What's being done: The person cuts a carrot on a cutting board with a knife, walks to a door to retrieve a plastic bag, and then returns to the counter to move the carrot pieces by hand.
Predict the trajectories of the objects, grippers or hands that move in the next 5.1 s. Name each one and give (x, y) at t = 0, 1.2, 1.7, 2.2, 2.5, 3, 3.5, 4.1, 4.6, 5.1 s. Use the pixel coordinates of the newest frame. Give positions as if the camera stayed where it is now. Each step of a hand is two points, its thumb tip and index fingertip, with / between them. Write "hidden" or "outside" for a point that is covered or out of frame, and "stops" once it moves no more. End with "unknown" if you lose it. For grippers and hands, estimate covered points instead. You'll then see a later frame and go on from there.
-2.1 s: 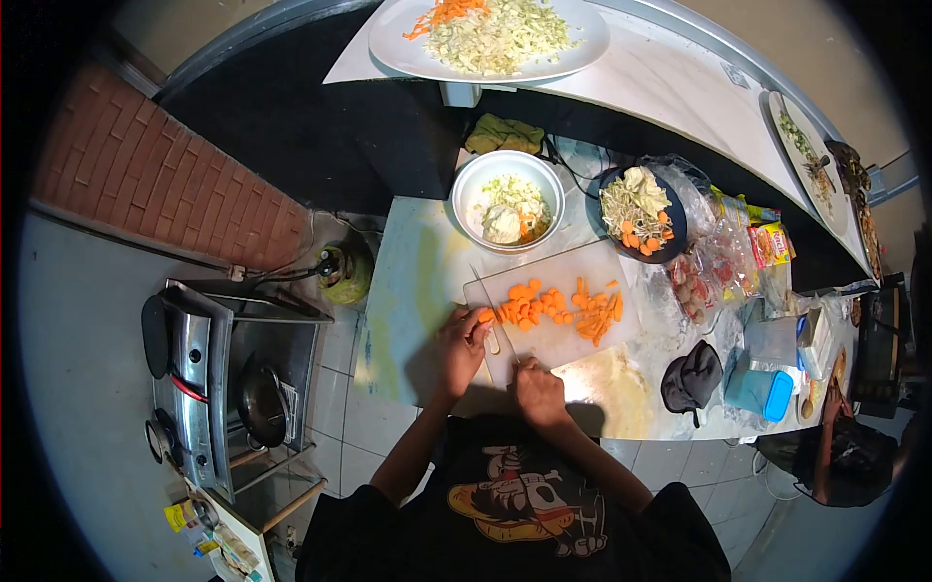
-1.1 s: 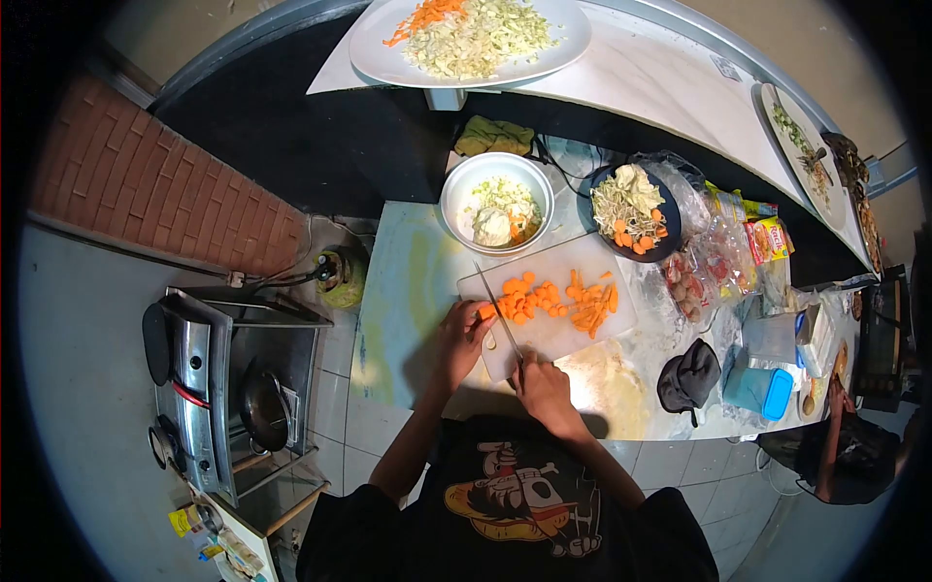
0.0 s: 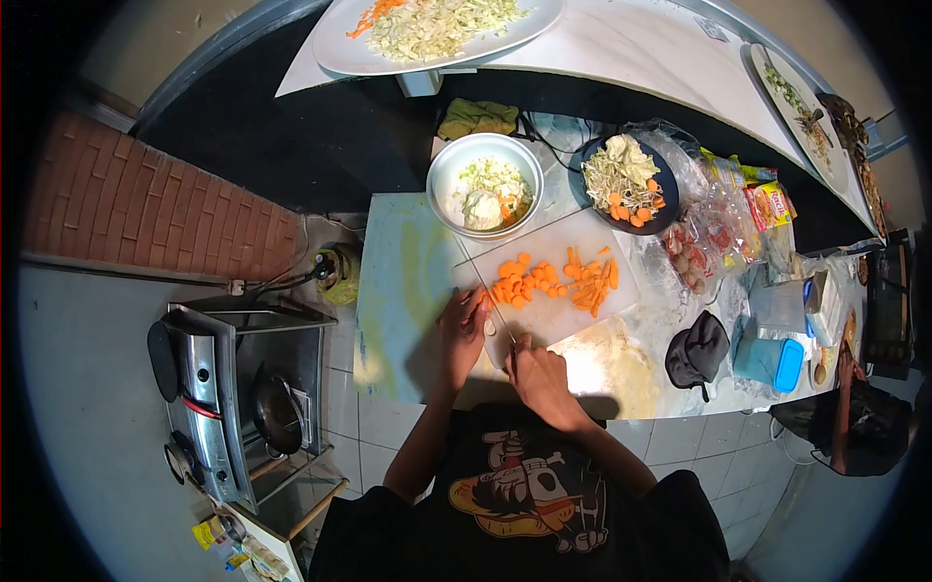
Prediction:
carrot piece: (484, 298) (483, 297) (482, 299) (484, 298) (483, 299) (481, 296) (483, 296) (484, 305) (497, 312) (503, 317)
left hand: (484, 300)/(482, 286) (481, 304)/(480, 287) (480, 306)/(481, 290) (483, 307)/(480, 290) (483, 305)/(480, 290) (472, 305)/(476, 286) (486, 301)/(481, 284) (479, 298)/(484, 285) (493, 311)/(498, 293) (509, 325)/(501, 294)
right hand: (509, 351)/(525, 341) (520, 345)/(519, 344) (508, 331)/(514, 338) (502, 328)/(513, 330) (514, 348)/(521, 343) (522, 348)/(530, 340) (521, 342)/(532, 330) (524, 353)/(532, 331) (528, 356)/(538, 356) (527, 355)/(539, 356)

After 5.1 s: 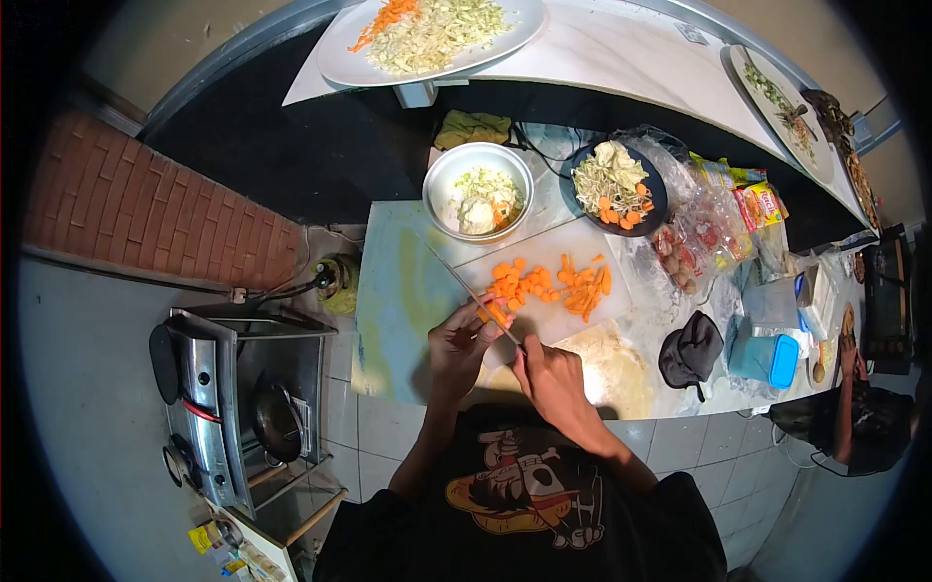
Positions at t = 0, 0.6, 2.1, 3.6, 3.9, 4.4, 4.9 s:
carrot piece: (494, 313) (495, 315) (477, 293) stops
left hand: (499, 320)/(492, 291) (496, 321)/(487, 290) (479, 295)/(472, 281) (477, 307)/(479, 290) stops
right hand: (518, 351)/(529, 351) (519, 355)/(530, 353) (513, 352)/(522, 345) (506, 351)/(519, 332) (506, 350)/(520, 332) (512, 345)/(520, 338) (512, 340)/(514, 340)

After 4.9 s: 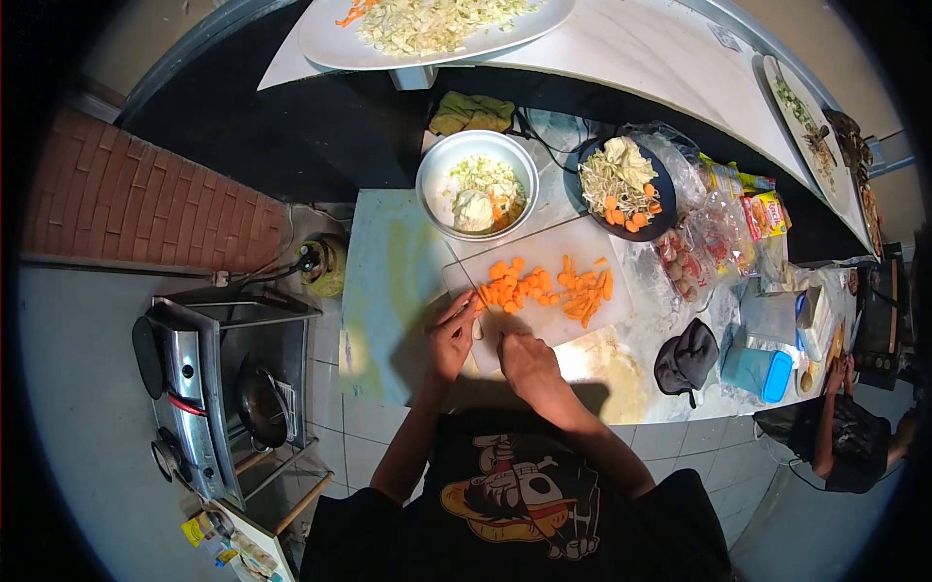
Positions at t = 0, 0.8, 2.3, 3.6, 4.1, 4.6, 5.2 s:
right hand: (509, 346)/(511, 345) (499, 340)/(512, 335) (508, 343)/(518, 328) (495, 354)/(511, 333) stops

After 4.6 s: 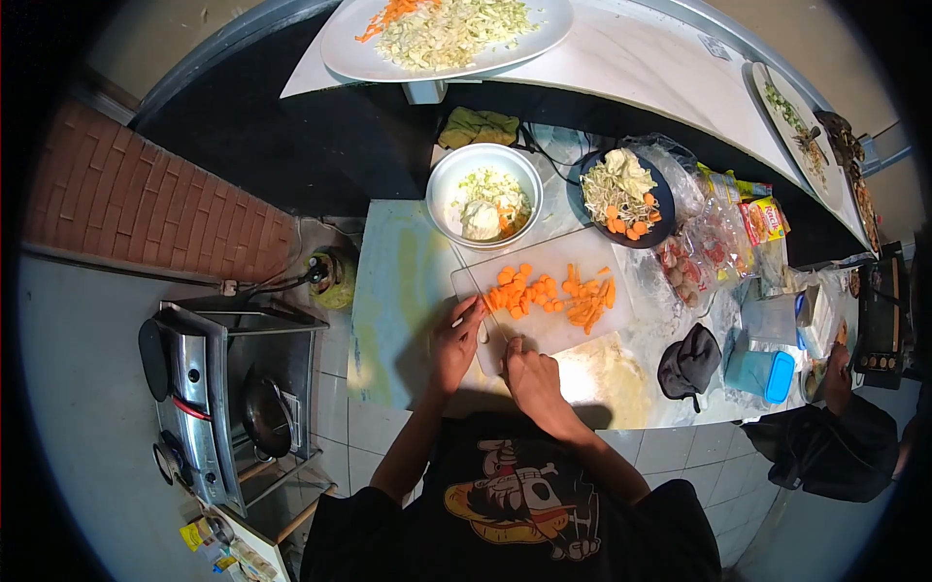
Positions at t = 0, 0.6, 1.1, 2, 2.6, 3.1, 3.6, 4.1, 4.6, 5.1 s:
kitchen knife: (486, 306) (487, 305) (485, 305) (488, 302) (489, 304) (493, 306) (503, 319) (498, 314) (496, 308) (491, 307)
right hand: (512, 356)/(518, 338) (513, 354)/(517, 336) (512, 350)/(516, 338) (511, 352)/(509, 347) (513, 347)/(515, 345) (519, 356)/(522, 355) (523, 360)/(532, 350) (513, 367)/(526, 355) (511, 360)/(523, 346) (507, 359)/(521, 341)

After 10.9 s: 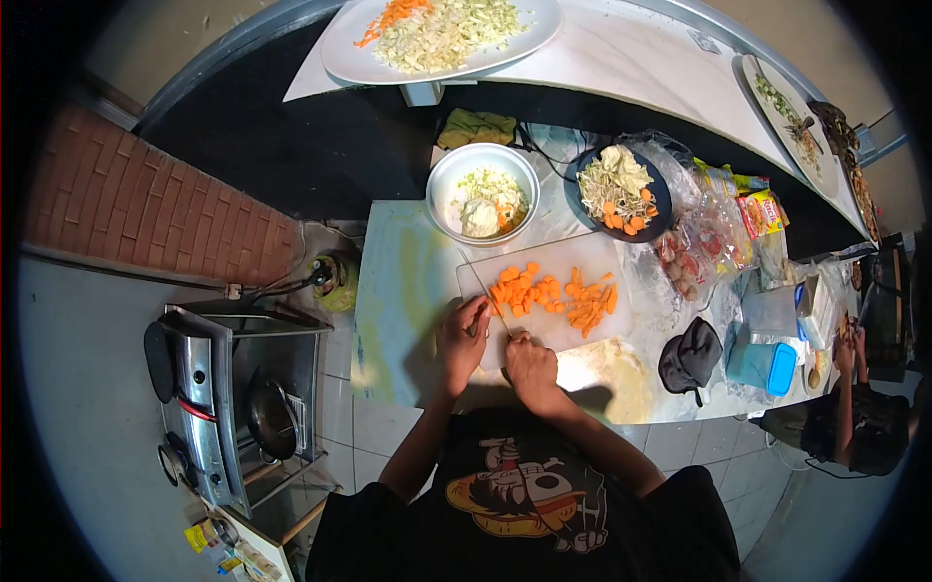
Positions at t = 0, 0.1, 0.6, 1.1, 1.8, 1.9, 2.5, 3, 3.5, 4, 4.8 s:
kitchen knife: (492, 304) (492, 303) (501, 303) (509, 299) (523, 281) (521, 281) (520, 288) (512, 300) (545, 282) (530, 291) (538, 289)
carrot piece: (488, 304) (491, 306) (477, 301) (485, 310) (514, 321) (515, 322) (517, 333) (518, 345) (532, 335) (528, 343) (534, 336)
left hand: (489, 305)/(484, 292) (493, 310)/(484, 296) (482, 307)/(477, 290) (479, 304)/(487, 295) (503, 313)/(516, 301) (505, 313)/(518, 301) (502, 326)/(521, 323) (511, 339)/(521, 330) (514, 332)/(531, 313) (519, 331)/(528, 329) (512, 332)/(530, 317)
right hand: (519, 344)/(523, 338) (519, 344)/(523, 339) (523, 336)/(524, 326) (530, 344)/(532, 344) (540, 347)/(543, 357) (539, 349)/(542, 358) (535, 361)/(540, 345) (538, 370)/(543, 361) (549, 362)/(550, 357) (546, 367)/(546, 368) (551, 365)/(554, 360)

